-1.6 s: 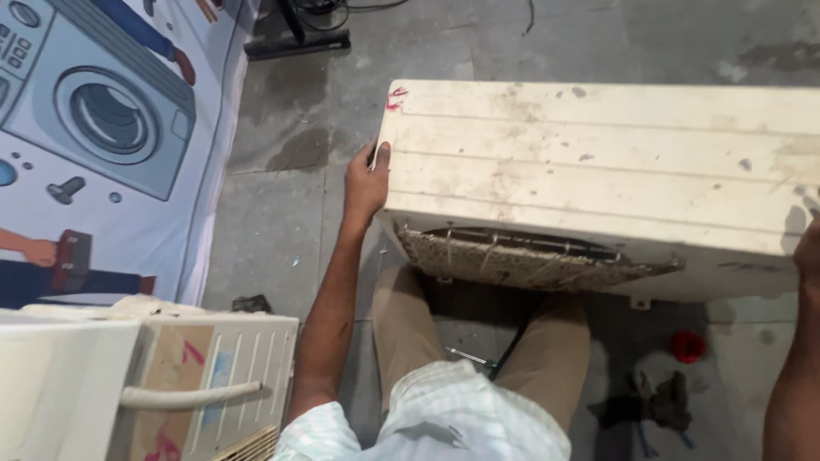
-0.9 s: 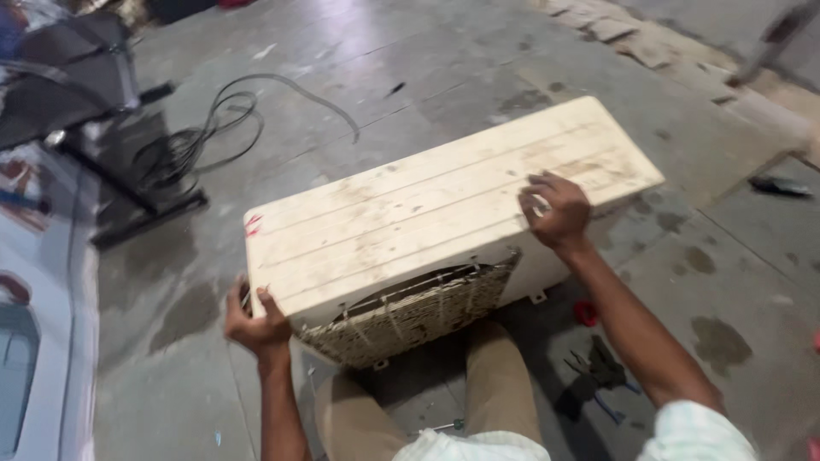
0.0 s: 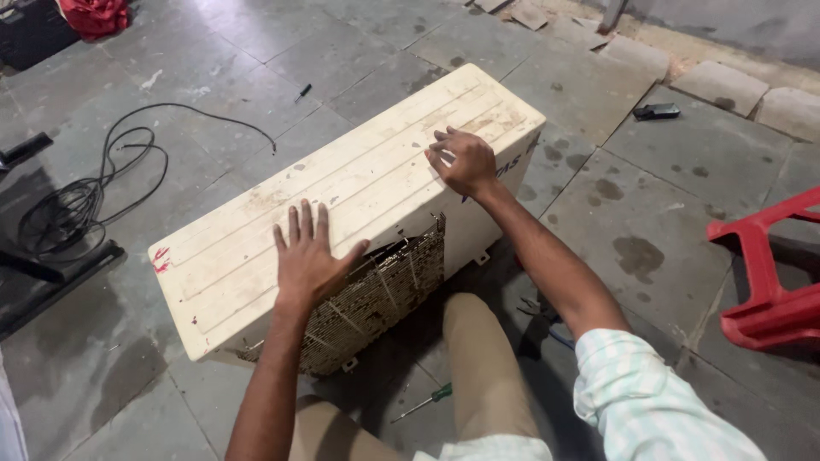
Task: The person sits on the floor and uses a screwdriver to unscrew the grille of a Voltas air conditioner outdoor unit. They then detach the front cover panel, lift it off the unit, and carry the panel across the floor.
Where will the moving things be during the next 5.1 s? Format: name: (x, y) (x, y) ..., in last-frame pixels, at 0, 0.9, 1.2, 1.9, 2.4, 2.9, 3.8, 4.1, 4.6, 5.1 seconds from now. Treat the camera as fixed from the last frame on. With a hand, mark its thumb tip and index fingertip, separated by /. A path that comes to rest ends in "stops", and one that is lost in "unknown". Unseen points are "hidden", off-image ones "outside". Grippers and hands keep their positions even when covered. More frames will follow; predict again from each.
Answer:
left hand: (364, 246)/(317, 206) (387, 185)/(340, 153) (392, 128)/(365, 136) (383, 137)/(370, 144) (380, 124)/(365, 129) (381, 130)/(366, 131) (386, 165)/(373, 164) (448, 131)/(422, 134) (460, 118)/(420, 132) (455, 128)/(419, 131)
right hand: (431, 155)/(434, 152) (422, 128)/(432, 102) (409, 105)/(423, 104) (414, 116)/(419, 110) (417, 115)/(421, 104) (416, 113)/(419, 104) (425, 133)/(425, 116) (467, 111)/(459, 92) (450, 106)/(437, 100) (445, 110)/(433, 109)

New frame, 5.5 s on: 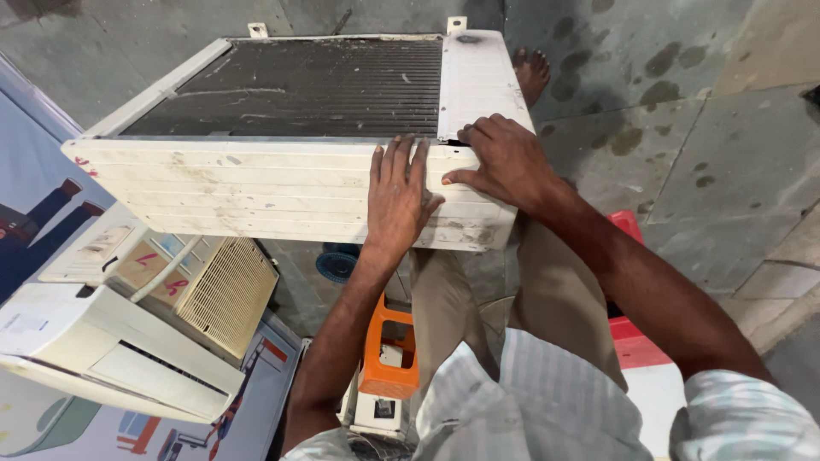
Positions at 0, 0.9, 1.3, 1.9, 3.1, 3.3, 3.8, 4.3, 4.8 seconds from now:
cream air conditioner top cover panel: (301, 192) (303, 190) (307, 190) (306, 188) (304, 195) (307, 188) (313, 188) (305, 189) (328, 173)
left hand: (442, 198)/(423, 140) (441, 191)/(423, 140) (440, 174)/(452, 132) (431, 168)/(449, 130) (481, 128)/(474, 140) (477, 131)/(471, 144) (474, 134)/(468, 142) (486, 135)/(476, 141) (241, 157)/(192, 176)
right hand: (447, 183)/(465, 136) (447, 178)/(465, 138) (447, 174)/(459, 134) (478, 184)/(487, 134) (518, 134)/(511, 117) (586, 43)/(568, 39) (484, 58)/(492, 45) (509, 199)/(520, 181) (540, 193)/(540, 186)

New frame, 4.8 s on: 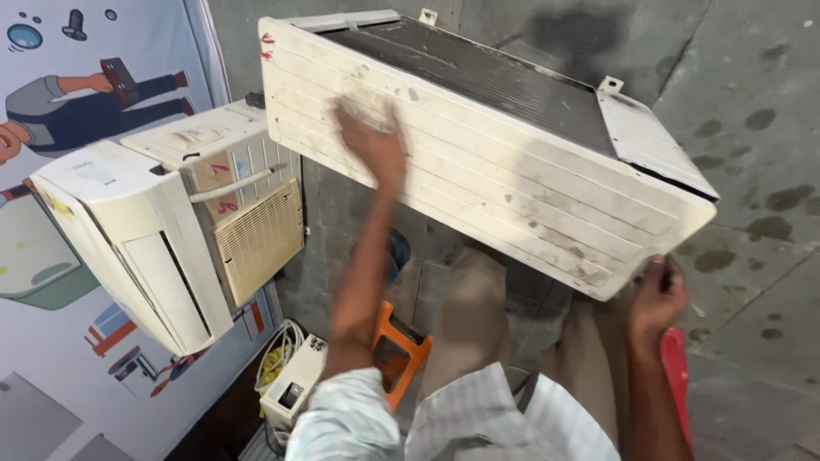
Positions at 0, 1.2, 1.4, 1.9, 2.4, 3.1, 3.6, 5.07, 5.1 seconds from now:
cream air conditioner top cover panel: (455, 156) (454, 178) (458, 176) (462, 169) (435, 173) (429, 176) (444, 179) (438, 164) (438, 164)
left hand: (392, 105)/(339, 101) (249, 70)/(252, 82) (262, 68)/(256, 80) (273, 61)/(262, 72) (261, 72)/(245, 74) (234, 75)/(232, 80) (258, 84)/(250, 92) (278, 18)/(267, 33) (278, 15)/(268, 30)
right hand: (659, 259)/(657, 254) (690, 249)/(678, 231) (685, 247)/(674, 229) (684, 251)/(672, 233) (686, 253)/(666, 248) (704, 255)/(677, 244) (714, 235)/(677, 235) (678, 238)/(669, 250) (679, 239)/(672, 251)

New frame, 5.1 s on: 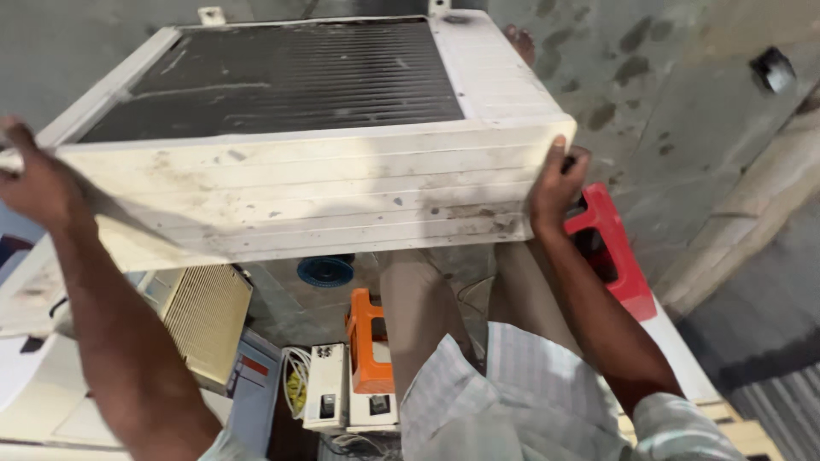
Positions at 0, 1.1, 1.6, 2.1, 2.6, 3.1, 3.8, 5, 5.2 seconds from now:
cream air conditioner top cover panel: (311, 192) (319, 191) (318, 193) (324, 186) (315, 194) (327, 185) (388, 188) (409, 187) (409, 187)
left hand: (15, 126)/(20, 145) (35, 144)/(46, 139) (17, 162)/(18, 150) (16, 145)/(26, 142) (32, 144)/(30, 137) (368, 145)/(343, 99) (512, 92)/(495, 76) (479, 219)/(518, 180) (477, 214)/(515, 184)
right hand: (561, 143)/(560, 153) (597, 114)/(591, 121) (597, 126)/(587, 127) (598, 128)/(587, 122) (592, 116)/(593, 116) (555, 119)/(563, 130) (515, 161)/(508, 155) (495, 191)/(496, 180) (515, 201)/(506, 181)

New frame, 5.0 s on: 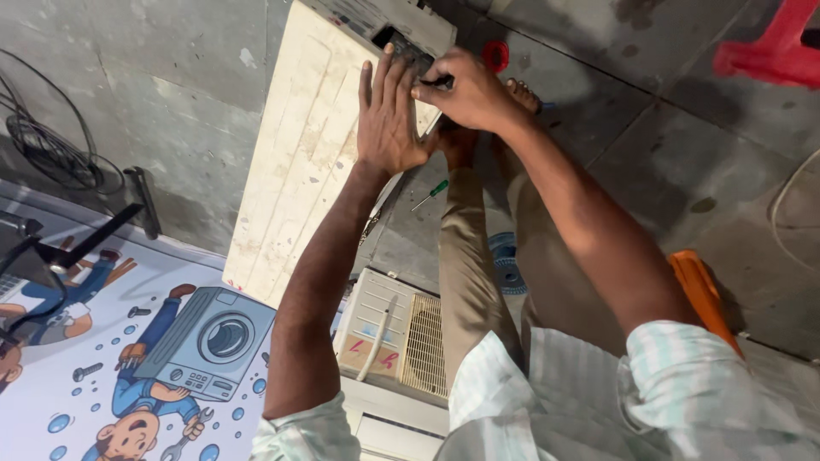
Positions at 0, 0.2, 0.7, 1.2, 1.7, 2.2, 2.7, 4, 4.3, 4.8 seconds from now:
cream air conditioner top cover panel: (314, 160) (314, 160) (314, 160) (314, 160) (314, 160) (314, 160) (314, 160) (298, 201) (303, 197) (306, 204)
left hand: (440, 128)/(411, 62) (434, 126)/(414, 69) (437, 125)/(424, 75) (446, 118)/(433, 82) (446, 118)/(430, 81) (455, 126)/(430, 79) (420, 97)/(390, 56) (240, 265)/(241, 272) (238, 274)/(242, 268) (255, 271)/(264, 265)
right hand: (417, 92)/(428, 79) (452, 77)/(445, 67) (455, 97)/(444, 104) (451, 77)/(442, 81) (475, 54)/(450, 62) outside (456, 53)/(449, 41) outside outside outside

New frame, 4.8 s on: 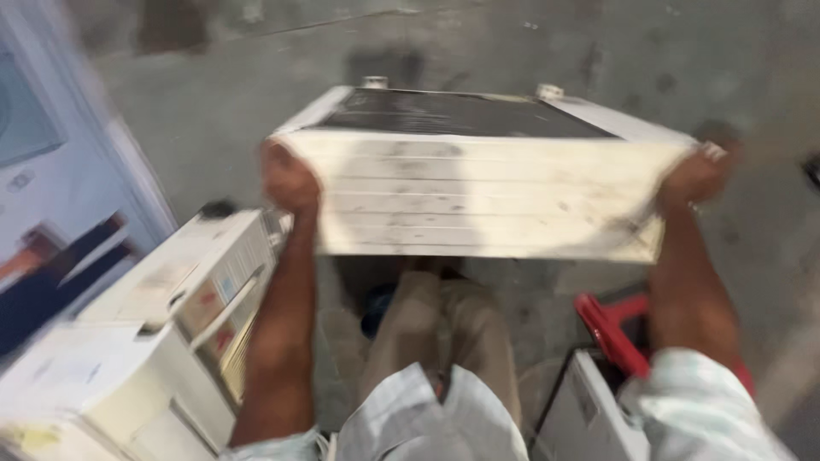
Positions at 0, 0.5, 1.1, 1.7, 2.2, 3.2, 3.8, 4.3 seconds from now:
cream air conditioner top cover panel: (487, 196) (484, 189) (464, 213) (480, 227) stops
left hand: (277, 141)/(275, 140) (273, 134)/(273, 130) (280, 133)/(271, 116) (364, 175)/(349, 131) (328, 236)/(383, 222) (327, 225)/(373, 221) (291, 202)/(302, 204) (300, 243)/(304, 236)
right hand: (726, 115)/(775, 117) (665, 156)/(702, 163) (403, 194)/(430, 178) (357, 230)/(387, 222) (304, 237)/(316, 229) (305, 209)/(308, 196) (293, 186)/(305, 167) (294, 174)/(312, 170)

